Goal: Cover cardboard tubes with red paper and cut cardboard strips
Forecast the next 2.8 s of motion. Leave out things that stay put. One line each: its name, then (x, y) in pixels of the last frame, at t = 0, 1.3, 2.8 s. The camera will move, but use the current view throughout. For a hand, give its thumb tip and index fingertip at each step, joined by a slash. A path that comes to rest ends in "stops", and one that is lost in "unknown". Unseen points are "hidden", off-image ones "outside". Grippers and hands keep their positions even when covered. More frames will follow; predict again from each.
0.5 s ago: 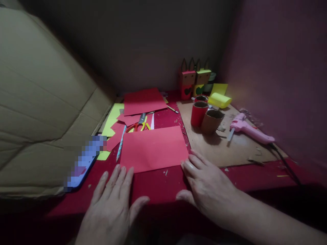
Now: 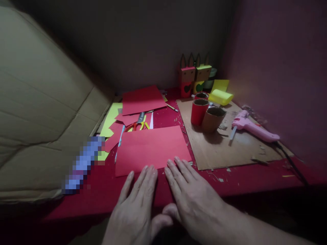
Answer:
folded red paper sheet: (152, 150) (150, 154) (123, 88)
left hand: (168, 215)/(158, 173) (121, 172)/(109, 157) (114, 106)/(116, 110)
right hand: (163, 208)/(165, 171) (188, 158)/(190, 122) (171, 105)/(167, 120)

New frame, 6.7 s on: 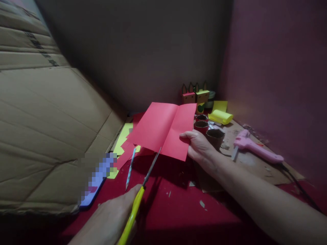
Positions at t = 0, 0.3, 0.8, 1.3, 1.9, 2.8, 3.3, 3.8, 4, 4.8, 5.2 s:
folded red paper sheet: (165, 129) (164, 131) (163, 132) (159, 129) (158, 127) (159, 129) (157, 127) (156, 126) (154, 125) (154, 128) (155, 132)
scissors with yellow and red handles: (143, 188) (146, 183) (147, 181) (148, 181) (145, 182) (146, 182) (144, 183) (145, 185) (145, 185) (147, 184) (148, 182)
left hand: (144, 203)/(140, 213) (147, 189)/(151, 203) (145, 191)/(150, 199) (144, 197)/(150, 197) (142, 198)/(147, 199) (139, 202)/(148, 191) (142, 204)/(148, 197) (143, 193)/(147, 199) (143, 190)/(148, 202) (146, 193)/(149, 204) (150, 183)/(149, 201)
right hand: (181, 138)/(186, 131) (181, 139)/(182, 131) (179, 140)/(180, 133) (179, 141)/(183, 135) (178, 141)/(181, 134) (177, 141)/(180, 133) (175, 141)/(176, 132) (172, 137)/(172, 128) (171, 139)/(170, 128) (171, 140)/(170, 133) (171, 141)/(171, 132)

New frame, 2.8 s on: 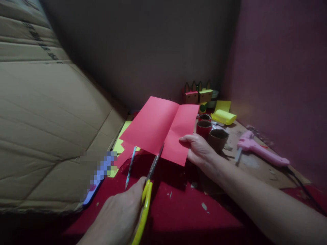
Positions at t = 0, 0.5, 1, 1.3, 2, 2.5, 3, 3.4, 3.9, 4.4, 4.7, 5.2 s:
folded red paper sheet: (162, 129) (160, 126) (160, 125) (158, 124) (157, 128) (158, 131) (154, 128) (155, 130) (153, 131) (151, 131) (153, 135) (150, 134)
left hand: (142, 202)/(150, 191) (145, 204)/(150, 197) (146, 193)/(150, 199) (146, 190)/(151, 202) (148, 193)/(151, 204) (152, 183)/(152, 201) (150, 196)/(154, 192) (150, 182)/(154, 200) (151, 195)/(152, 190) (151, 187)/(154, 189) (152, 189)/(153, 186) (154, 185)/(155, 197)
right hand: (181, 141)/(183, 133) (178, 140)/(179, 131) (175, 137)/(175, 128) (175, 139)/(173, 128) (175, 140)/(173, 132) (175, 141)/(174, 132) (175, 142)/(174, 132) (174, 142)/(174, 133) (174, 143)/(173, 134) (173, 144)/(172, 134) (173, 145)/(172, 136) (172, 147)/(171, 138)

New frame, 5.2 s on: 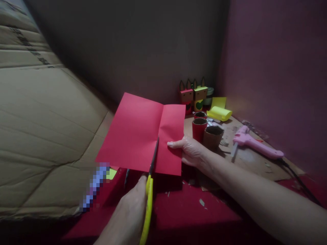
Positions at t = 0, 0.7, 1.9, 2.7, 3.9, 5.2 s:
folded red paper sheet: (145, 135) (143, 138) (161, 145) (160, 153) (158, 155) (165, 175)
left hand: (152, 184)/(153, 196) (153, 186)/(156, 196) (151, 196)/(156, 181) (153, 191)/(157, 188) (154, 187)/(157, 190) unknown
right hand: (167, 146)/(167, 137) (167, 149)/(166, 138) (170, 134)/(169, 133) (172, 141)/(165, 131) (172, 146)/(165, 136) (170, 141)/(169, 134)

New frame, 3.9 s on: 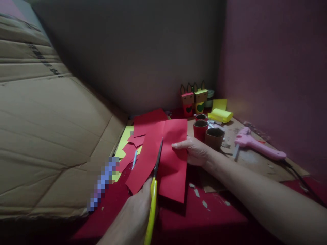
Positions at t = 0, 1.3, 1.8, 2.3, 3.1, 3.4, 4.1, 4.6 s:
folded red paper sheet: (161, 157) (167, 176) (167, 123) (172, 128) (160, 146) (166, 135) (169, 139) (169, 142)
scissors with yellow and red handles: (154, 180) hidden hidden hidden (112, 147) (103, 161) (140, 195) (143, 187)
right hand: (173, 148)/(167, 139) (172, 143)/(171, 137) (173, 127)/(176, 121) (178, 122)/(170, 120) (192, 147)/(185, 139) (182, 144)/(177, 131) (186, 142)/(181, 129) (185, 145)/(180, 133)

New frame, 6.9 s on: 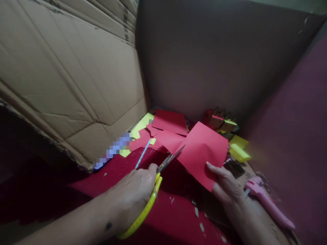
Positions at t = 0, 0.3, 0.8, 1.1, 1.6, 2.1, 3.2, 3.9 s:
folded red paper sheet: (195, 152) (194, 152) (194, 152) (194, 152) (193, 154) (192, 154) (188, 154) (187, 154)
scissors with yellow and red handles: (158, 175) (159, 175) (158, 175) (158, 175) (157, 174) (157, 173) (157, 170) (159, 167)
left hand: (151, 188)/(157, 182) (152, 189)/(154, 188) (154, 186)/(158, 178) (155, 186)/(158, 178) (154, 181)/(157, 180) (150, 181)/(154, 182) (151, 177)/(153, 180) (156, 167)/(153, 177)
right hand: (206, 164)/(203, 151) (207, 164)/(203, 150) (206, 164)/(202, 151) (206, 164)/(203, 152) (205, 164)/(202, 150) (203, 164)/(201, 152) (200, 166)/(196, 152) (199, 167)/(196, 152)

